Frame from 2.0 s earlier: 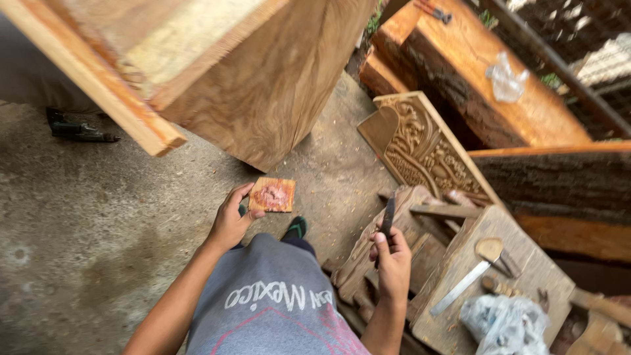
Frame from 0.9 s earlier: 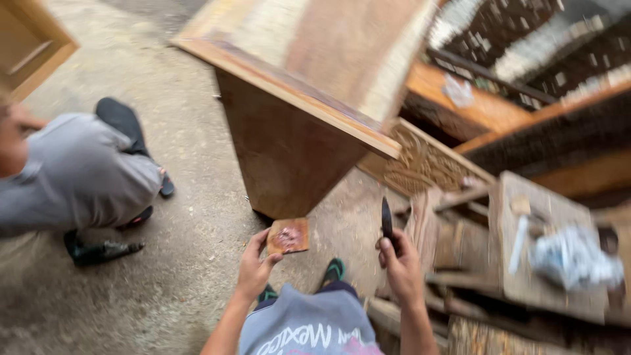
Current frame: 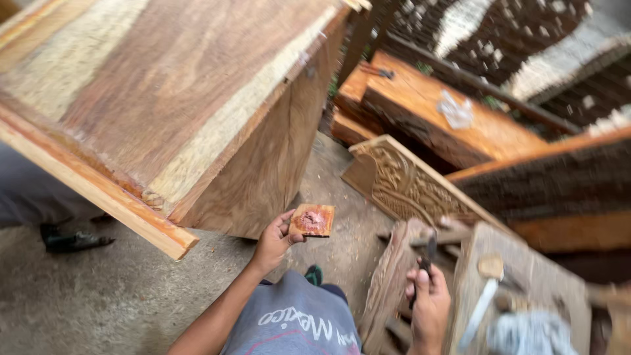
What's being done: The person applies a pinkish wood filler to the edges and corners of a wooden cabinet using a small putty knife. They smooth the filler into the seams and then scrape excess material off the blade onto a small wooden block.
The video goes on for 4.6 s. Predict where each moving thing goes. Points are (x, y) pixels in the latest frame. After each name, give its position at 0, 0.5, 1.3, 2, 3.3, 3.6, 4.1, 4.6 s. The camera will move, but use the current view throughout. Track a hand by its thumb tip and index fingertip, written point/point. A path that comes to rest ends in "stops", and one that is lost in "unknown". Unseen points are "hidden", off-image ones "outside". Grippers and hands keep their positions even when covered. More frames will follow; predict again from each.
small wooden block with pink filler: (312, 220) (357, 161) (334, 128) (303, 159) (303, 171) (304, 172) (320, 148) (306, 137)
small black-handled putty knife: (425, 264) (435, 184) (375, 114) (362, 127) (318, 32) (311, 25) (306, 9) (315, 28)
left hand: (301, 236)/(297, 211) (345, 174)/(339, 151) (345, 153)/(315, 140) (318, 178)/(286, 178) (317, 191)/(284, 187) (319, 192)/(285, 188) (325, 175)/(295, 159) (308, 163)/(282, 144)
right hand: (424, 274)/(421, 265) (435, 192)/(433, 187) (390, 118)/(379, 106) (370, 130)/(357, 121) (338, 26)/(322, 26) (331, 22)/(311, 18) (326, 15)/(305, 10) (347, 33)/(315, 23)

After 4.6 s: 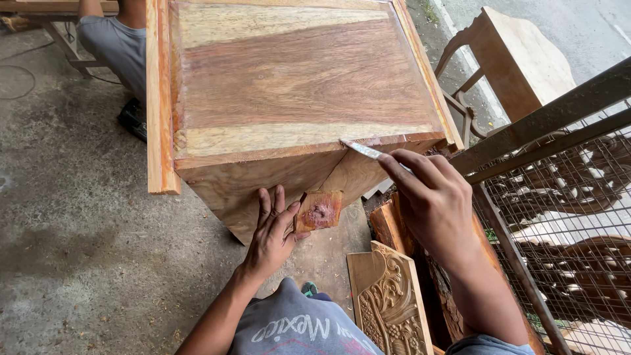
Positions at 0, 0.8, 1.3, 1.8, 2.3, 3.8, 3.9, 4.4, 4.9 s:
small black-handled putty knife: (380, 157) (388, 150) (387, 144) (394, 125) (389, 143) (353, 238) (357, 227) (385, 165) (386, 162)
left hand: (304, 230)/(294, 201) (300, 232)/(295, 202) (298, 234)/(295, 206) (299, 234)/(294, 205) (298, 233)/(294, 205) (316, 244)/(294, 207) stops
right hand: (402, 181)/(380, 155) (402, 167)/(389, 151) (403, 148)/(392, 149) (404, 133)/(396, 131) (408, 148)/(394, 147) (371, 240)/(363, 225) (380, 221)/(378, 207) (393, 185)/(385, 165) (411, 177)/(392, 162)

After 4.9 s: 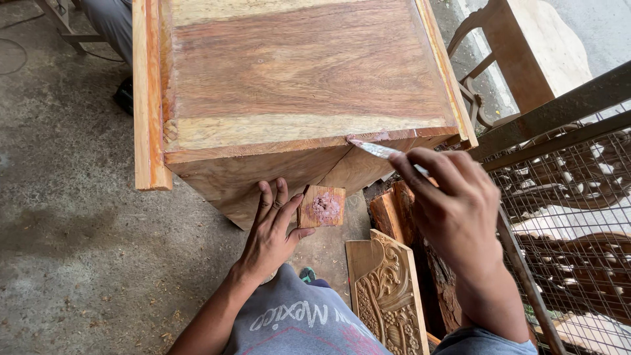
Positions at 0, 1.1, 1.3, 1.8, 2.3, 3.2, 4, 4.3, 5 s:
small black-handled putty knife: (390, 155) (393, 151) (393, 151) (399, 154) (389, 152) (388, 146) (354, 182) (408, 148) (383, 178)
right hand: (416, 172)/(397, 156) (417, 170)/(396, 151) (415, 168)/(396, 147) (411, 169)/(400, 151) (410, 175)/(390, 153) (411, 161)/(398, 139) (373, 187)/(371, 174) (419, 159)/(418, 142) (383, 209)/(380, 186)

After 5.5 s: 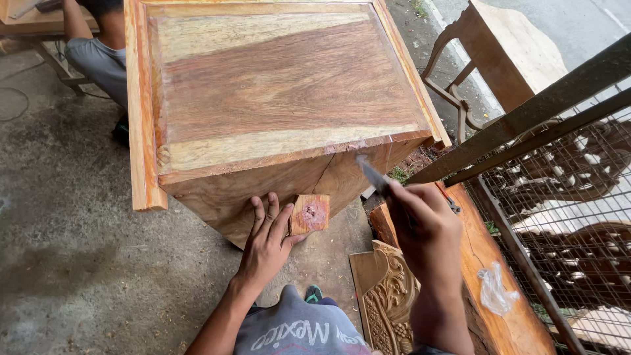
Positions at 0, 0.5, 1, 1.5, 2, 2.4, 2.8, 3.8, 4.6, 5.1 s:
small black-handled putty knife: (383, 185) (390, 162) (386, 170) (367, 165) (372, 167) (375, 164) (375, 161) (365, 164) (375, 162) (373, 160)
right hand: (388, 193)/(390, 176) (399, 172)/(401, 158) (390, 175)/(395, 164) (364, 170)/(363, 167) (375, 169)/(373, 165) (377, 168)/(374, 163) (377, 167)/(374, 160) (374, 169)/(370, 160) (380, 170)/(376, 162) (379, 168)/(374, 159)

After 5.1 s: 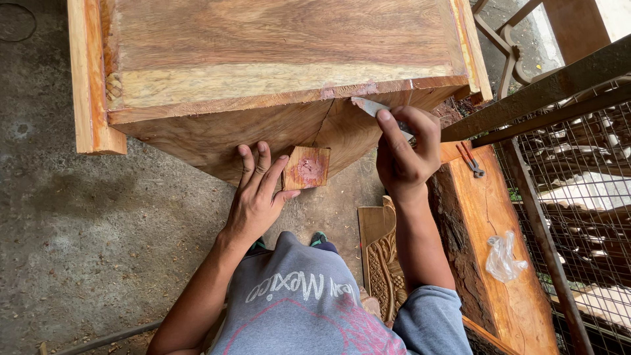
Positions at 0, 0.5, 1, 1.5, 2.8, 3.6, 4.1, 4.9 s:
small wooden block with pink filler: (307, 168) (308, 168) (308, 168) (308, 169) (307, 168) (306, 167) (389, 224) (395, 211)
small black-handled putty knife: (383, 113) (381, 115) (386, 117) (390, 116) (433, 133) (423, 146) (418, 205) (425, 212)
left hand: (299, 196)/(283, 160) (298, 195)/(284, 161) (298, 195)/(284, 160) (297, 196)/(284, 161) (295, 194)/(282, 157) (293, 192)/(282, 156) (369, 238)/(371, 199) (381, 226)/(391, 207)
right hand: (391, 124)/(382, 112) (395, 123)/(385, 111) (389, 125)/(382, 115) (393, 125)/(387, 116) (427, 146)/(439, 129) (428, 149)/(435, 138) (408, 210)/(411, 205) (415, 212)/(416, 210)

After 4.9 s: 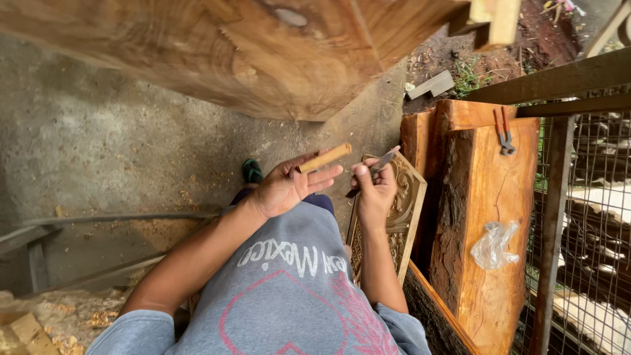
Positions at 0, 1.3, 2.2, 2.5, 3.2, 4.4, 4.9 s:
small wooden block with pink filler: (323, 159) (234, 132) (112, 149) (98, 168) (224, 149) (287, 169) (245, 173)
small black-handled putty knife: (374, 171) (318, 80) (275, 133) (259, 140) (313, 115) (331, 187) (292, 184)
left hand: (294, 172)/(326, 153) (220, 153)/(221, 133) (124, 174)/(122, 163) (114, 193)/(122, 187) (201, 159)/(208, 125) (271, 156)/(274, 161) (236, 178)/(232, 162)
right hand: (361, 168)/(365, 166) (334, 94)/(315, 77) (278, 136)/(274, 126) (259, 145)/(258, 136) (315, 123)/(319, 114) (329, 187)/(338, 185) (291, 184)/(297, 180)

